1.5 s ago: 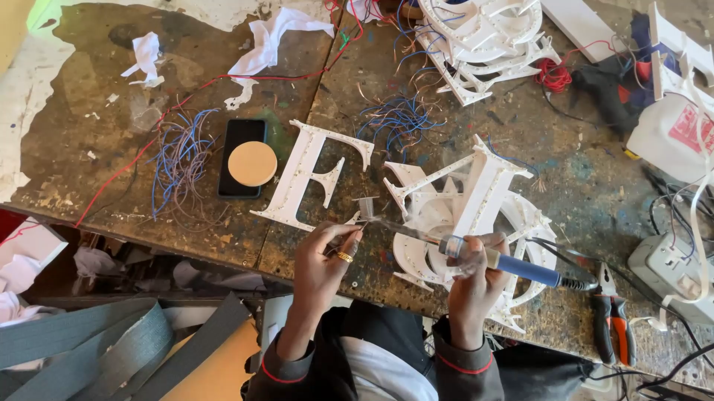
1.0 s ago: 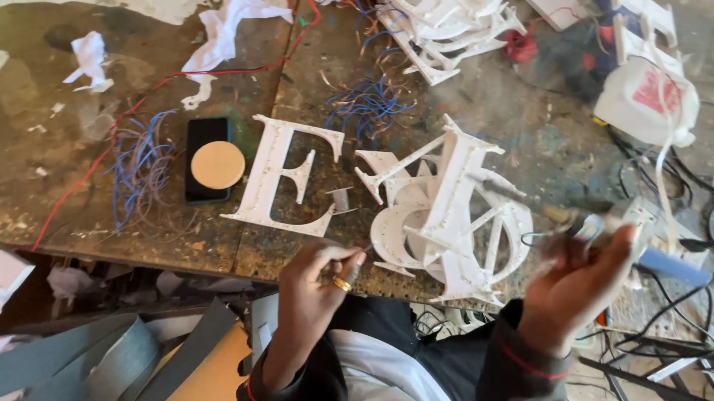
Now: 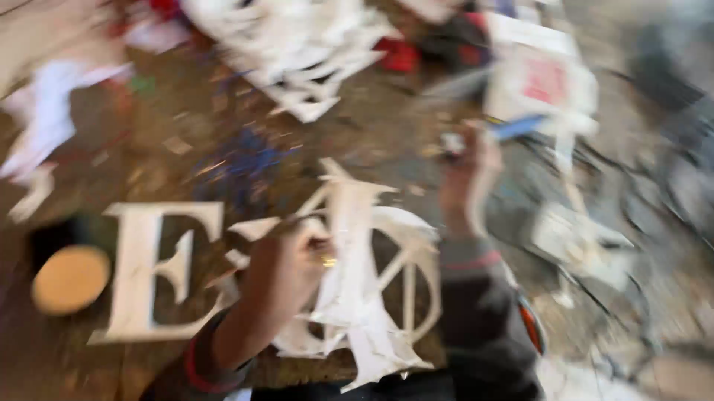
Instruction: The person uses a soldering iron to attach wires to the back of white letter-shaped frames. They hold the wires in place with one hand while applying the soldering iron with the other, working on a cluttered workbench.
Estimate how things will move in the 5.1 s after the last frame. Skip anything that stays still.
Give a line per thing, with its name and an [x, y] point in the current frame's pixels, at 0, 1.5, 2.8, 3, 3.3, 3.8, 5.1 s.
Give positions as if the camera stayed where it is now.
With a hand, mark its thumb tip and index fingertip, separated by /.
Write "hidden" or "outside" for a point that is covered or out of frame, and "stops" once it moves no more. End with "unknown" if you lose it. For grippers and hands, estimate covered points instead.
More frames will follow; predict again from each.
blue-handled soldering iron: [480, 135] [427, 158] [422, 162] [425, 161] [423, 162] [430, 158] [444, 151]
left hand: [329, 248]/[322, 245] [346, 262]/[342, 263] [346, 260]/[340, 265] [348, 261]/[341, 264] [348, 262]/[341, 266] [349, 262]/[342, 263] [350, 262]/[344, 249]
right hand: [453, 143]/[465, 127] [418, 144]/[416, 167] [416, 142]/[417, 167] [420, 143]/[420, 166] [417, 142]/[419, 165] [423, 140]/[423, 162] [440, 132]/[437, 149]

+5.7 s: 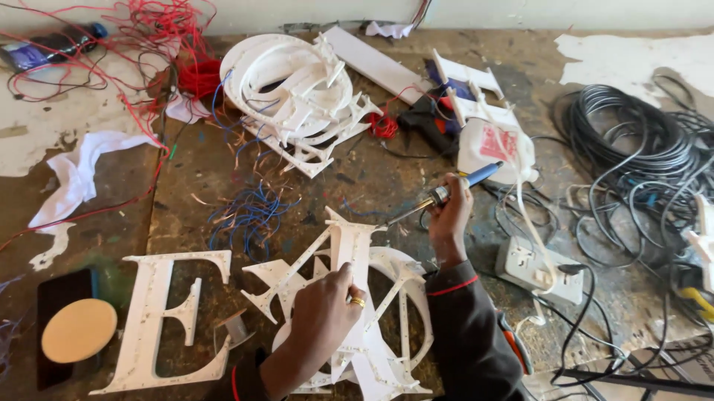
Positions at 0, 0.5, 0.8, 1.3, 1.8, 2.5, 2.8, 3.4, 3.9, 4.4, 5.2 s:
blue-handled soldering iron: [448, 190] [458, 192] [457, 192] [464, 194] [459, 196] [410, 321] [365, 366] [360, 392] outside outside [294, 395]
short blue wire: hidden hidden hidden hidden [239, 219] [191, 322] [242, 362] outside outside outside outside
short brown wire: [351, 281] [349, 281] [340, 316] stops
short brown wire: hidden hidden hidden hidden [205, 226] [177, 272] [134, 295] stops
left hand: [352, 290]/[350, 277] [375, 310]/[336, 277] [379, 373]/[354, 352] [188, 285]/[184, 283] [225, 237]/[229, 228] [194, 318]/[196, 310] [279, 389]/[271, 377] outside outside outside outside
right hand: [448, 175]/[448, 191] [459, 177]/[458, 191] [459, 178]/[460, 187] [472, 178]/[470, 192] [470, 178]/[462, 189] [412, 339]/[409, 320] outside/[355, 388] outside outside outside outside

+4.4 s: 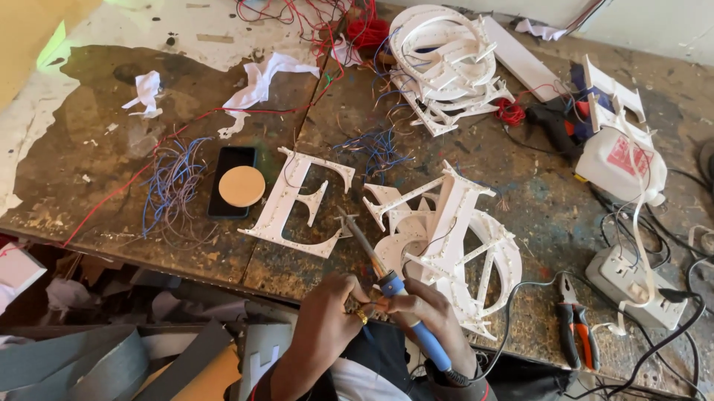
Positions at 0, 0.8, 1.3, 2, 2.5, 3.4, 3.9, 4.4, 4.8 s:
blue-handled soldering iron: [399, 296] [405, 264] [488, 256] [450, 199] [442, 202] [413, 253] [395, 256] [399, 245] [392, 251]
short blue wire: [367, 332] [336, 326] [311, 249] [330, 238] [330, 238] [371, 284] [348, 309] [351, 313] [351, 314]
left hand: [373, 309]/[355, 304] [343, 275]/[341, 269] [302, 245]/[317, 235] [335, 244]/[332, 244] [339, 246]/[337, 247] [381, 292]/[376, 294] [370, 285]/[358, 283] [377, 290]/[365, 293] [367, 288]/[369, 299]
right hand: [382, 307]/[386, 306] [382, 288]/[395, 278] [502, 251]/[490, 255] [455, 188]/[443, 194] [446, 191]/[433, 195] [394, 281]/[408, 273] [378, 287]/[381, 272] [380, 275]/[391, 257] [374, 276]/[385, 268]

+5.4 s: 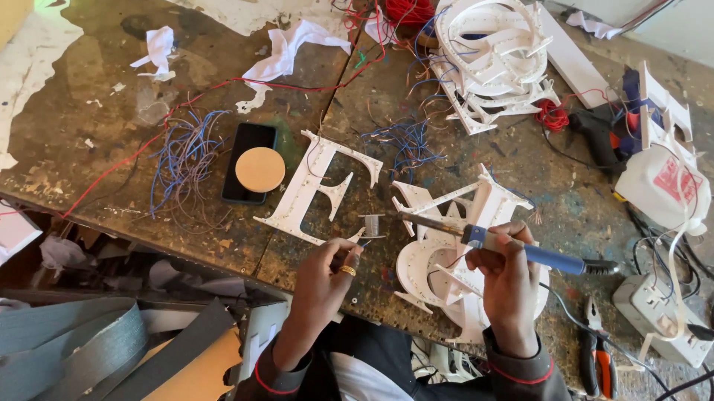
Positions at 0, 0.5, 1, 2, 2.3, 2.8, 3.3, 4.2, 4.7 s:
blue-handled soldering iron: [496, 243] [481, 244] [482, 245] [476, 247] [477, 247] [557, 244] [641, 191] [576, 200] [574, 199]
short blue wire: [353, 245] [355, 243] [356, 243] [352, 244] [352, 244] [367, 248] [451, 270] [486, 236] [484, 238]
left hand: [357, 253]/[359, 255] [360, 249]/[361, 251] [363, 250]/[363, 254] [363, 250]/[361, 251] [365, 251]/[362, 249] [367, 257]/[363, 253] [462, 277]/[450, 272] [480, 236]/[472, 236] [481, 241]/[467, 240]
right hand: [502, 239]/[493, 244] [487, 237]/[484, 248] [489, 237]/[485, 249] [486, 236]/[480, 249] [481, 238]/[481, 251] [570, 241]/[563, 250] [656, 178]/[640, 187] [576, 184]/[571, 196] [575, 184]/[571, 195]

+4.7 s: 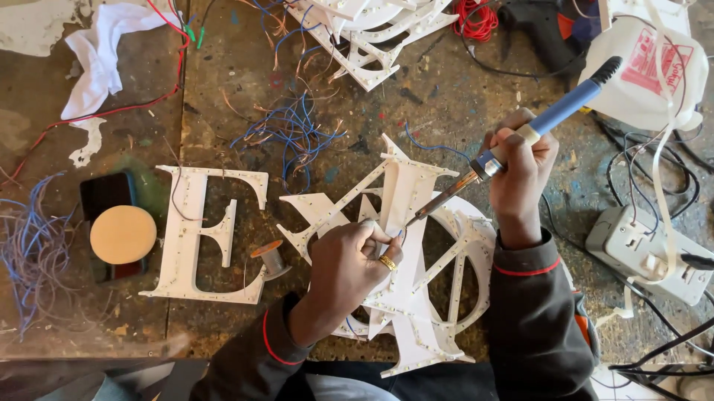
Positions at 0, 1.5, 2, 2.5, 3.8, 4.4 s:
blue-handled soldering iron: [504, 151] [512, 150] [516, 149] [518, 146] [529, 142] [607, 131]
short blue wire: [402, 238] [402, 236] [403, 236] [402, 236] [391, 254] [384, 235]
left hand: [396, 245]/[383, 246] [396, 245]/[384, 246] [396, 245]/[384, 246] [397, 244]/[384, 246] [391, 229]/[379, 230] [398, 272]/[363, 229]
right hand: [502, 131]/[499, 148] [509, 129]/[506, 147] [514, 126]/[510, 142] [515, 124]/[511, 139] [532, 121]/[524, 134] [619, 116]/[614, 125]

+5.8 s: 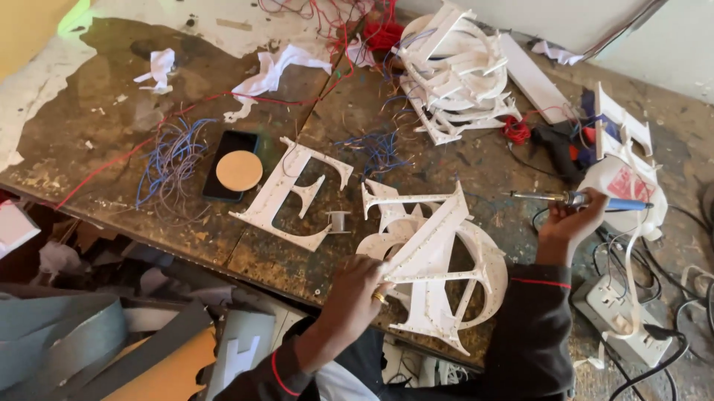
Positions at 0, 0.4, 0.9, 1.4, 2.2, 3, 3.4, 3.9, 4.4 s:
blue-handled soldering iron: [580, 199] [575, 193] [564, 193] [522, 196] [503, 199] [498, 203] stops
small solder spool: [338, 222] [338, 222] [341, 230] [379, 229] [398, 230] stops
left hand: [384, 287]/[389, 259] [345, 241]/[335, 225] [348, 224]/[363, 213] [393, 233]/[396, 227] [408, 240]/[409, 237] [416, 238]/[407, 235] stops
right hand: [586, 193]/[583, 201] [584, 184]/[581, 193] [578, 179]/[564, 186] [524, 178]/[519, 189] [505, 184]/[499, 197] [494, 184]/[490, 200] stops

